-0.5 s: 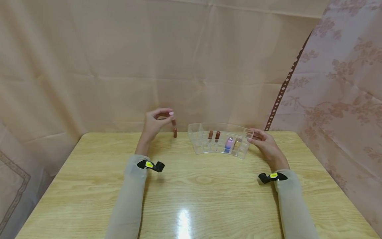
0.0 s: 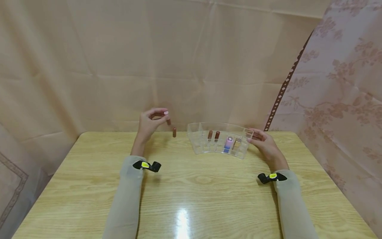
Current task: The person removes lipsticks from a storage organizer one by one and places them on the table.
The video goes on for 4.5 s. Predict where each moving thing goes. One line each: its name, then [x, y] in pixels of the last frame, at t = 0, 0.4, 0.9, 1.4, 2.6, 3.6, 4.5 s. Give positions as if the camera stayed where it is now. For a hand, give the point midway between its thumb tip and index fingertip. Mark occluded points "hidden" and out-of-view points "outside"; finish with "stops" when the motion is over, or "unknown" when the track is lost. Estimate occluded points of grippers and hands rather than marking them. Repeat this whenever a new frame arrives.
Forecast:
lipstick with pink cap: [168, 119] [167, 120] [167, 123] [166, 126] [167, 130] stops
left hand: [168, 114] [168, 115] [168, 118] [167, 121] [168, 125] stops

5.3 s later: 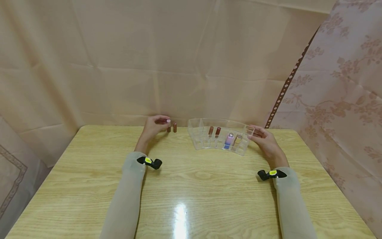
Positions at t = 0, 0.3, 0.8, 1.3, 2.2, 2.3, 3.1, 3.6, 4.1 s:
left hand: [170, 122] [171, 121] [170, 121] [170, 119] [167, 113] [167, 113] [171, 110] [189, 116] [202, 122]

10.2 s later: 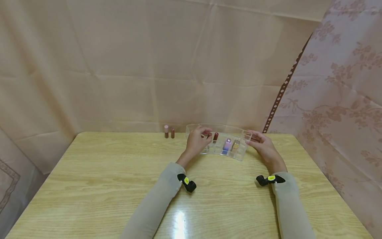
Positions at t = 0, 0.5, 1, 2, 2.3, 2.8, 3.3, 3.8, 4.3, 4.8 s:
reddish-brown lipstick: [209, 137] [209, 137] [209, 136] [209, 136] [210, 135] [209, 135] [209, 134] [209, 132] [207, 130] [198, 125]
left hand: [212, 134] [212, 134] [212, 134] [212, 134] [212, 134] [212, 133] [211, 133] [210, 132] [209, 129] [200, 123]

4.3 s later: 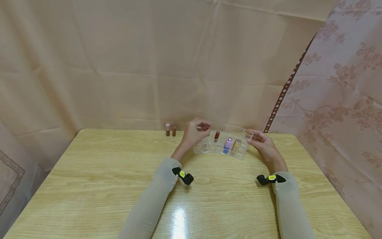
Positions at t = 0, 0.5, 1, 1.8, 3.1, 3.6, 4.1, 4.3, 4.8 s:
reddish-brown lipstick: [208, 129] [200, 123] [195, 122] [181, 117] [167, 117] [163, 120] [162, 124] [162, 125] [162, 128]
left hand: [211, 128] [202, 122] [196, 118] [183, 112] [168, 113] [163, 116] [163, 120] [163, 121] [163, 124]

